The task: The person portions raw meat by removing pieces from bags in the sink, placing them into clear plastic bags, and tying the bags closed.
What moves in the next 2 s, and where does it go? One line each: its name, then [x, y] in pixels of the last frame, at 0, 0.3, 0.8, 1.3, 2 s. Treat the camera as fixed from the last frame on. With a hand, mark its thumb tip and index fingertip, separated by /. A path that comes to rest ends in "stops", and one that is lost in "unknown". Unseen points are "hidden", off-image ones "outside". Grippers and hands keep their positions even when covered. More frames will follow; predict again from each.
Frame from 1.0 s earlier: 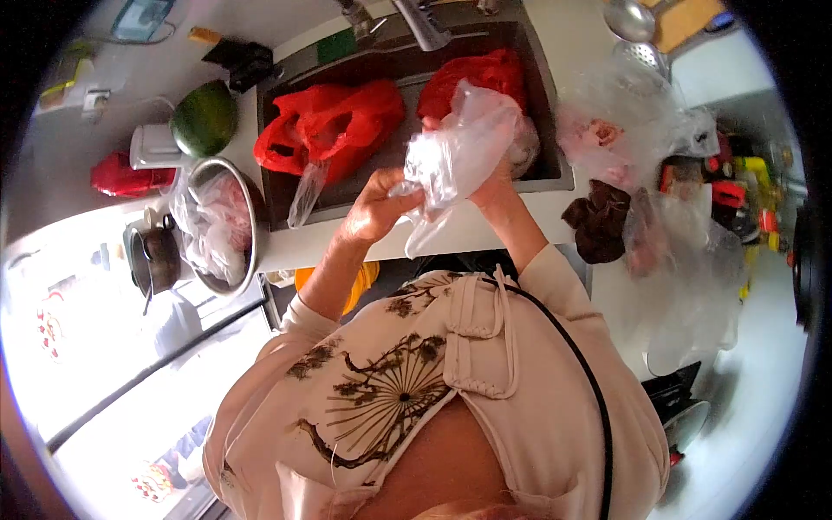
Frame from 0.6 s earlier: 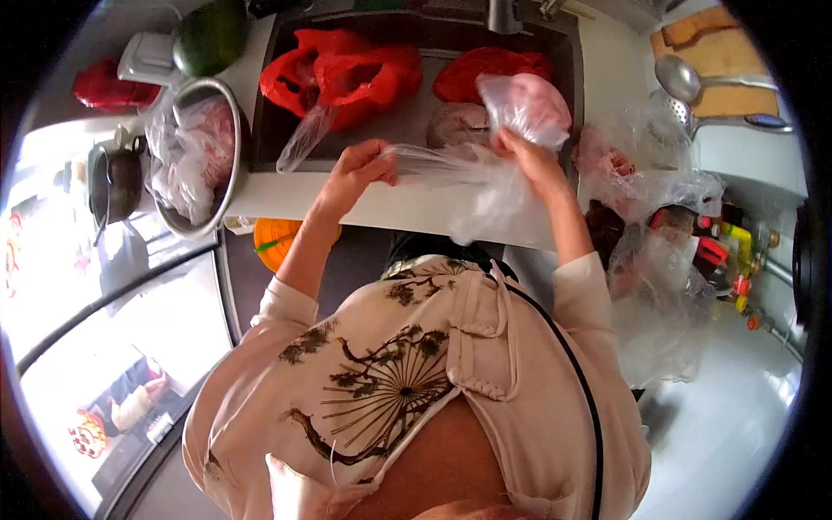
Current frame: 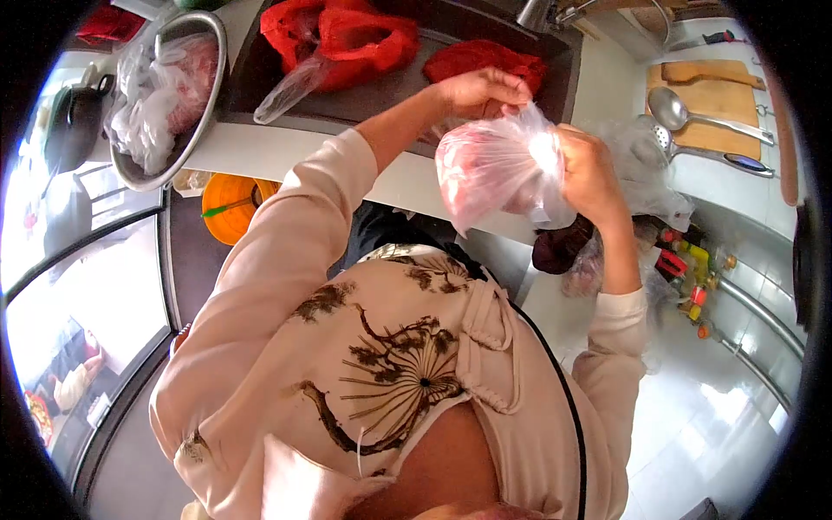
clear plastic bag with raw meat: [494, 166] [551, 128] [508, 135] [502, 183] [507, 176]
left hand: [525, 99]/[528, 108] [510, 138]/[527, 141] [479, 150]/[477, 141] [508, 145]/[513, 137] [561, 170]/[599, 118]
right hand: [552, 159]/[547, 152] [588, 135]/[572, 121] [517, 155]/[515, 155] [522, 178]/[521, 167] [511, 204]/[517, 203]

